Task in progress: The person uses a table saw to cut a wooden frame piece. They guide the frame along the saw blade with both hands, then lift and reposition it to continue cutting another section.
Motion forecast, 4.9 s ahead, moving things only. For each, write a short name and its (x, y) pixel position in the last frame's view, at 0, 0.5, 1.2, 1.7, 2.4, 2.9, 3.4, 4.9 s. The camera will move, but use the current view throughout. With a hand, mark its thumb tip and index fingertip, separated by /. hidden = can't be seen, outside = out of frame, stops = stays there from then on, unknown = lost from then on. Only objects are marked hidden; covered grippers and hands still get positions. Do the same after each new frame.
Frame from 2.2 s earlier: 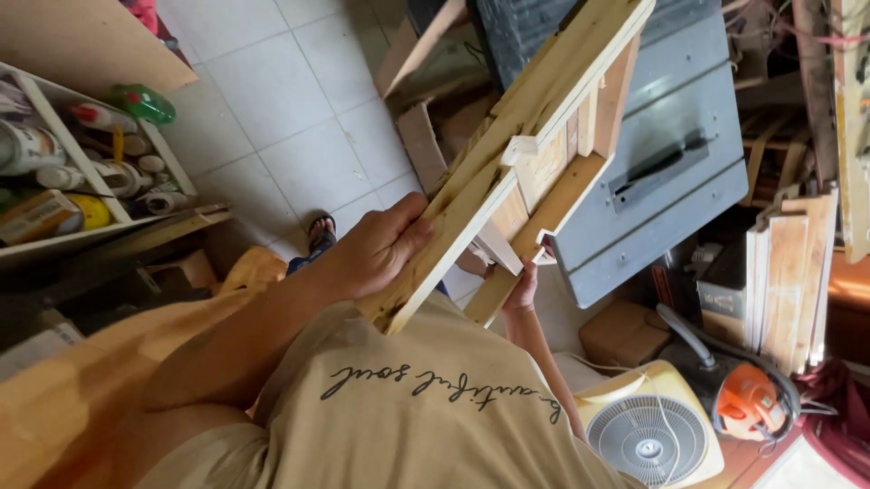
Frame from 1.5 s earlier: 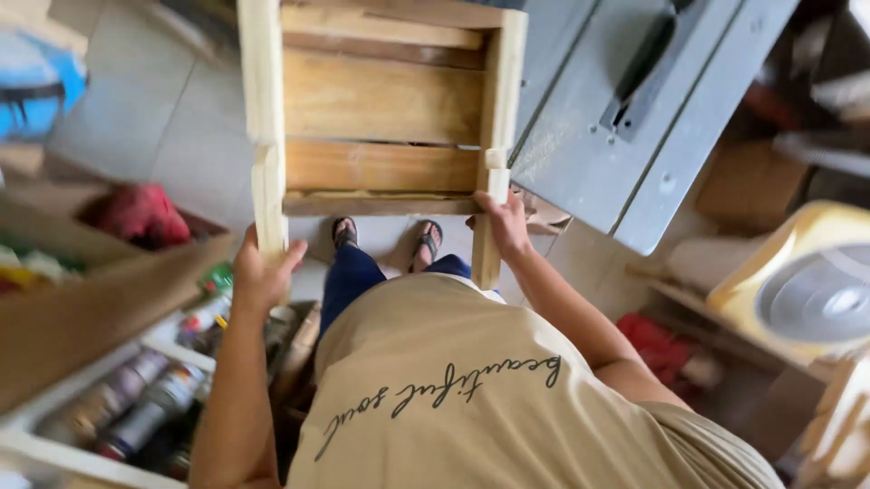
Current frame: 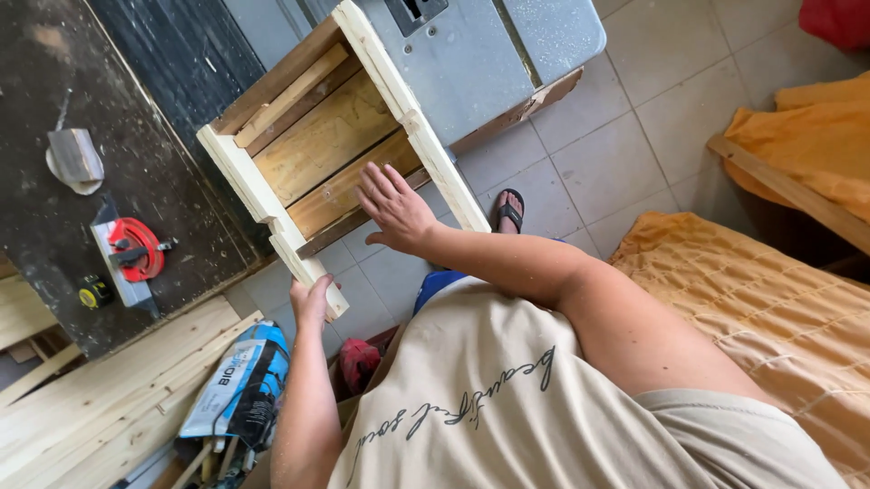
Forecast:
wooden frame with slats and pale side rails: (330, 152) (340, 143) (351, 133) (360, 134) (364, 135) (363, 132) (362, 129) (356, 122)
left hand: (335, 275)/(312, 266) (333, 262)/(306, 252) (336, 254)/(301, 244) (344, 261)/(313, 249) (345, 262)/(316, 250) (346, 258)/(317, 247) (344, 255)/(315, 244) (338, 251)/(308, 239)
right hand: (367, 248)/(354, 189) (363, 229)/(384, 183) (369, 221)/(392, 174) (379, 223)/(401, 177) (381, 225)/(403, 179) (382, 222)/(402, 176) (381, 220)/(401, 174) (376, 210)/(395, 163)

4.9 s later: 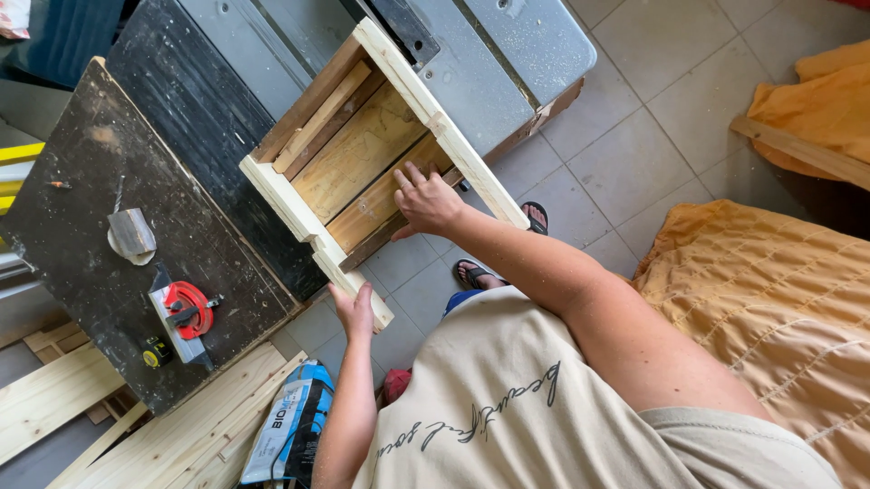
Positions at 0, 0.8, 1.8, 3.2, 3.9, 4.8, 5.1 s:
wooden frame with slats and pale side rails: (367, 163) (364, 156) (359, 146) (348, 137) (343, 128) (330, 119) (331, 120)
left hand: (365, 286)/(336, 279) (361, 281)/(333, 273) (359, 274)/(330, 267) (365, 228)/(349, 189) (363, 217)/(351, 184) (371, 192)/(350, 156) (368, 194)/(353, 153)
right hand: (395, 243)/(407, 196) (390, 237)/(404, 190) (385, 229)/(399, 181) (374, 218)/(388, 169) (367, 210)/(381, 162) (360, 200)/(359, 149) (358, 197)/(362, 151)

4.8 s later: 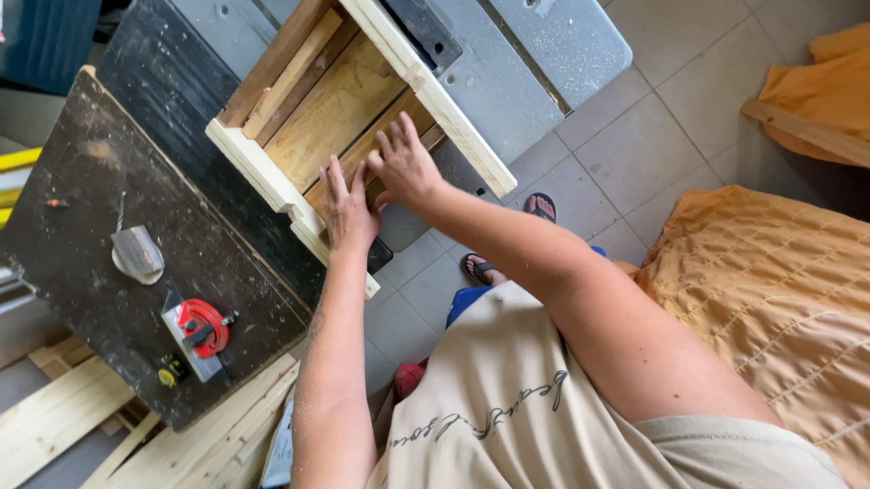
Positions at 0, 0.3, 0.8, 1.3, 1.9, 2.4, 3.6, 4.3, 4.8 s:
wooden frame with slats and pale side rails: (341, 125) (342, 126) (337, 119) (334, 116) (320, 103) (310, 91) (290, 69) (282, 60) (277, 54)
left hand: (387, 199)/(363, 163) (382, 200)/(365, 158) (375, 194)/(356, 155) (367, 195)/(352, 152) (356, 183)/(340, 141) (349, 174)/(332, 130) (336, 155)/(317, 110) (331, 144)/(310, 100) (325, 138)/(305, 94)
right hand: (377, 209)/(373, 156) (373, 206)/(377, 157) (366, 205)/(373, 157) (362, 202)/(366, 151) (350, 193)/(355, 142) (342, 185)/(348, 131) (329, 163)/(333, 109) (322, 155)/(327, 100) (315, 149)/(320, 96)

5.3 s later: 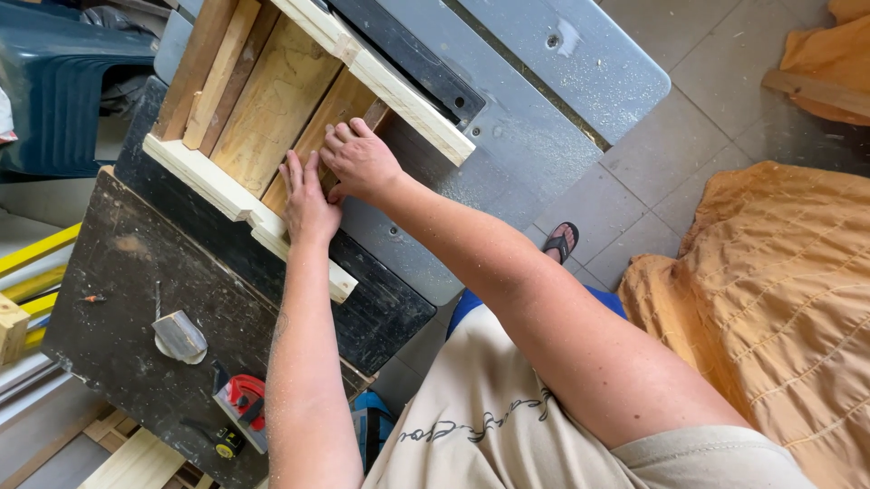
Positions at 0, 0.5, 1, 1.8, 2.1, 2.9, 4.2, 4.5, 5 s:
wooden frame with slats and pale side rails: (283, 120) (279, 116) (270, 110) (258, 99) (253, 95) (308, 194) (332, 170) (325, 165) (314, 155)
left hand: (340, 193)/(314, 154) (339, 191)/(312, 151) (332, 185)/(306, 145) (318, 174)/(293, 132) (313, 169)/(287, 129) (353, 262)/(338, 223) (378, 241)/(358, 201) (374, 235)/(352, 196) (363, 228)/(342, 188)
right hand: (332, 206)/(331, 151) (329, 202)/(328, 148) (324, 196)/(321, 142) (312, 184)/(308, 130) (306, 178)/(302, 125) (354, 272)/(351, 222) (375, 251)/(375, 200) (369, 246)/(368, 195) (359, 238)/(358, 187)

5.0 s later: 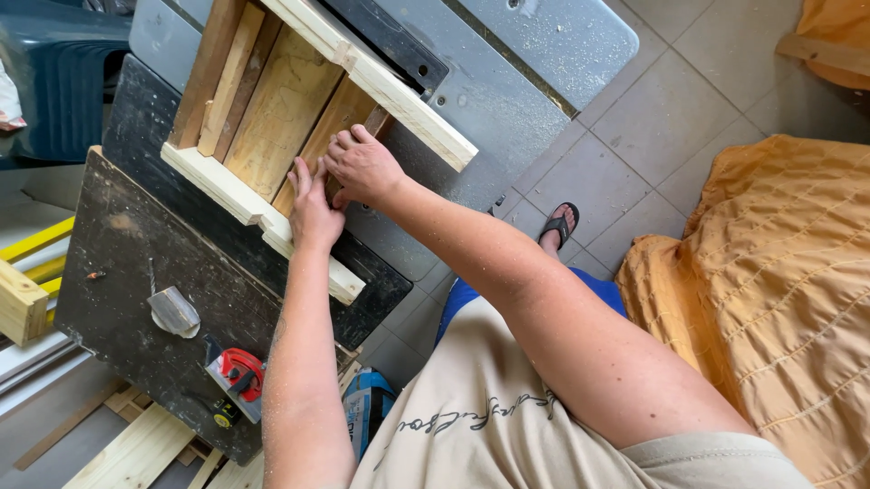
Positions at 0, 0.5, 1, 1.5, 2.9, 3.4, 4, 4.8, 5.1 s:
wooden frame with slats and pale side rails: (291, 126) (282, 117) (270, 108) (261, 100) (243, 84) (239, 80) (234, 73) (226, 64) (220, 62)
left hand: (343, 200)/(322, 160) (333, 193)/(311, 154) (325, 184)/(303, 145) (318, 179)/(296, 138) (303, 164)/(279, 123) (301, 159)/(276, 117) (297, 150)/(271, 112) (289, 143)/(263, 102) (281, 143)/(255, 97)
right hand: (340, 211)/(337, 159) (329, 201)/(324, 152) (320, 193)/(317, 145) (313, 187)/(309, 138) (299, 173)/(295, 122) (294, 167)/(291, 117) (289, 161)/(285, 110) (281, 153)/(277, 101) (267, 149)/(271, 98)

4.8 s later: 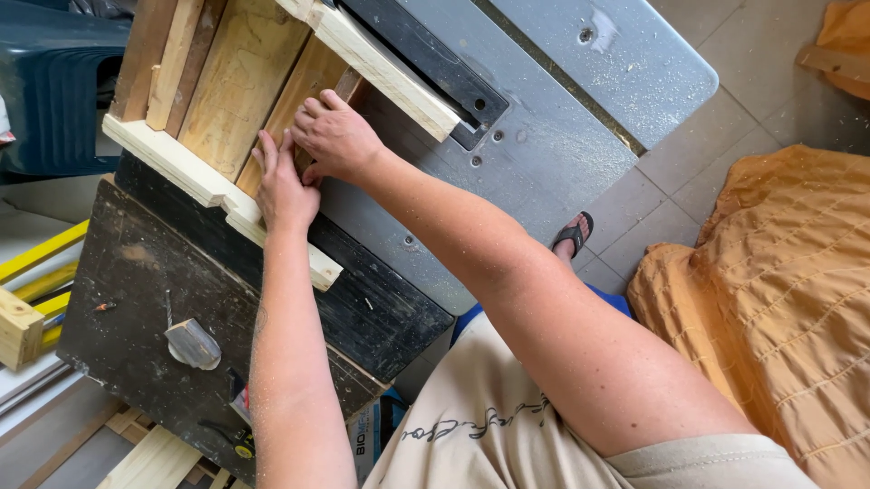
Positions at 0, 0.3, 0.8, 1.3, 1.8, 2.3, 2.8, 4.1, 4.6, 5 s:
wooden frame with slats and pale side rails: (252, 95) (245, 94) (236, 90) (230, 87) (226, 81) (219, 74) (210, 67) (192, 70) (247, 191) (279, 241)
left hand: (316, 175)/(289, 133) (308, 175)/(281, 128) (300, 172)/(275, 125) (294, 169)/(269, 122) (290, 164)/(263, 116) (284, 158)/(258, 111) (277, 152)/(250, 104) (261, 152)/(235, 103) (305, 259)/(285, 225) (343, 301)/(318, 267)
right hand: (309, 187)/(306, 133) (295, 183)/(299, 129) (290, 176)/(294, 125) (284, 173)/(290, 122) (278, 171)/(282, 117) (273, 165)/(278, 112) (267, 157)/(271, 104) (255, 155)/(254, 98) (300, 270)/(291, 224) (445, 288)/(445, 256)

